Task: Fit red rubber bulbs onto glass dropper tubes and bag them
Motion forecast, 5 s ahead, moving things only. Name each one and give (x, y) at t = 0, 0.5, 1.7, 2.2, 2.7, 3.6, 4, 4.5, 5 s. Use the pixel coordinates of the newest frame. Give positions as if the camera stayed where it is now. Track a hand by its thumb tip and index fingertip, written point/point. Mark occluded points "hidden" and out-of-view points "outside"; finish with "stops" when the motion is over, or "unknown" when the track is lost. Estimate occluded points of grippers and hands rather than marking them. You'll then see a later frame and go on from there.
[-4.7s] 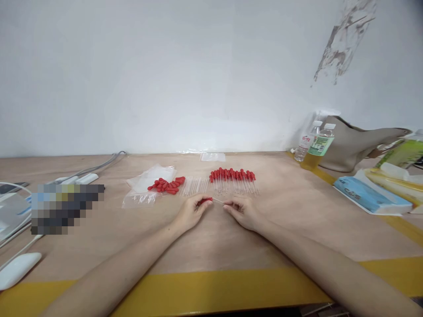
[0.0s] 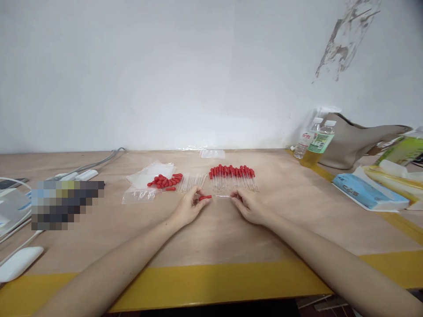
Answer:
red rubber bulb: (205, 197) (207, 197) (207, 207) (207, 209) (220, 185) hidden hidden hidden hidden
glass dropper tube: (227, 196) (223, 197) (222, 206) (221, 208) (232, 188) hidden hidden hidden hidden
red rubber bulb: hidden hidden hidden hidden hidden hidden hidden (181, 184) (202, 197)
glass dropper tube: hidden hidden hidden hidden hidden hidden hidden (206, 176) (226, 193)
left hand: (209, 200)/(206, 196) (209, 199)/(213, 198) (214, 209)/(214, 211) (214, 211)/(215, 212) (195, 194)/(195, 183) (172, 180)/(174, 179) (174, 190)/(175, 189) (183, 185)/(187, 179) (206, 199)/(203, 194)
right hand: (235, 199)/(231, 200) (229, 200)/(229, 201) (226, 205)/(224, 209) (223, 206)/(226, 215) (235, 185)/(235, 193) (225, 175)/(225, 175) (204, 179)/(208, 181) (207, 174)/(210, 177) (231, 195)/(227, 195)

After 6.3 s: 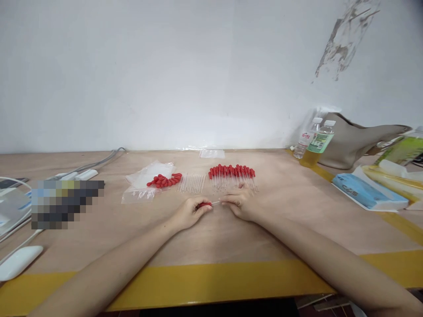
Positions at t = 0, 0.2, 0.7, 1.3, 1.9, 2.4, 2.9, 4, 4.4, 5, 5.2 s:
red rubber bulb: (205, 204) (204, 205) (206, 208) (222, 181) hidden hidden hidden hidden hidden hidden hidden
glass dropper tube: (219, 203) (219, 203) (219, 206) (232, 187) hidden hidden hidden hidden hidden hidden hidden
glass dropper tube: hidden hidden hidden hidden hidden hidden hidden (225, 195) (224, 196) (222, 201) (221, 203)
clear plastic bag: (139, 195) (139, 195) (139, 195) (139, 195) (139, 195) (139, 195) (139, 201) (149, 200) stops
left hand: (211, 206)/(212, 207) (211, 206)/(211, 207) (212, 209)/(213, 209) (188, 190)/(188, 184) (172, 181)/(172, 180) (159, 177)/(160, 176) (168, 180)/(172, 183) (205, 200)/(210, 204) (207, 199)/(211, 201) (210, 201)/(211, 201) (211, 205)/(212, 204)
right hand: (224, 201)/(220, 203) (223, 202)/(220, 204) (221, 205)/(223, 212) (228, 185)/(233, 192) (228, 171)/(231, 176) (203, 182)/(208, 186) (205, 183)/(208, 182) (234, 198)/(228, 196) (232, 199)/(227, 197) (226, 207)/(225, 207) (226, 208)/(225, 208)

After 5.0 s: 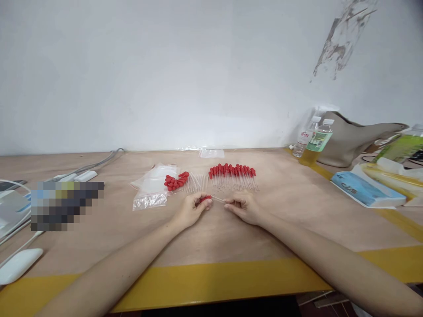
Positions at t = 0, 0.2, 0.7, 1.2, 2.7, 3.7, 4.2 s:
red rubber bulb: (206, 198) (207, 202) (208, 207) (208, 210) hidden hidden hidden
glass dropper tube: hidden hidden hidden hidden hidden (218, 181) (226, 191)
left hand: (211, 200)/(212, 201) (212, 204)/(213, 204) (215, 210)/(216, 212) (215, 210)/(217, 212) (203, 205)/(206, 200) unknown
right hand: (227, 206)/(226, 206) (227, 207)/(226, 208) (229, 204)/(226, 207) (224, 203)/(227, 213) (223, 185)/(221, 188) (222, 185)/(222, 186) (233, 193)/(228, 193)

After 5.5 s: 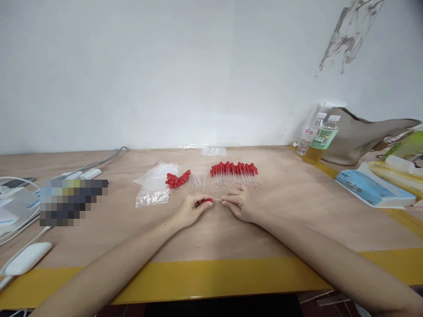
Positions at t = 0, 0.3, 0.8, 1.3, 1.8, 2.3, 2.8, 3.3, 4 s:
red rubber bulb: (207, 201) (208, 205) (207, 206) (209, 203) (240, 164) hidden hidden hidden hidden
glass dropper tube: (221, 200) (221, 204) (220, 205) (221, 203) (244, 178) hidden hidden hidden hidden
left hand: (212, 203)/(214, 201) (214, 208)/(216, 208) (214, 208)/(215, 208) (214, 206)/(217, 201) (209, 207)/(212, 198) (210, 208)/(213, 201) (164, 177)/(167, 172) (171, 173)/(168, 175) (209, 192)/(207, 187)
right hand: (224, 202)/(219, 201) (225, 204)/(221, 205) (221, 206)/(221, 209) (220, 203)/(220, 205) (239, 172)/(243, 177) (222, 174)/(226, 176) (204, 183)/(207, 179) (214, 182)/(216, 187) (237, 189)/(230, 186)

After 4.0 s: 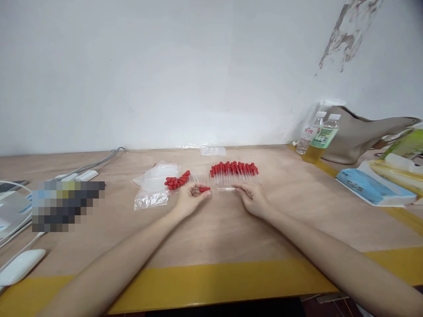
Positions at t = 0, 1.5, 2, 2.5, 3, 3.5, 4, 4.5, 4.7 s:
red rubber bulb: (204, 189) (210, 201) (210, 205) (209, 202) (252, 164) hidden hidden hidden hidden
glass dropper tube: (227, 189) (225, 200) (224, 202) (222, 201) (258, 176) hidden hidden hidden hidden
left hand: (210, 193)/(207, 188) (215, 203)/(217, 204) (217, 208)/(218, 207) (214, 204)/(216, 203) (208, 202)/(210, 199) (208, 202)/(210, 199) (178, 179)/(176, 180) (186, 170)/(190, 170) unknown
right hand: (238, 190)/(231, 187) (230, 200)/(226, 202) (229, 201)/(227, 204) (224, 201)/(227, 204) (252, 169)/(252, 173) (236, 171)/(236, 173) (205, 181)/(208, 180) (232, 191)/(232, 192) (240, 187)/(234, 182)

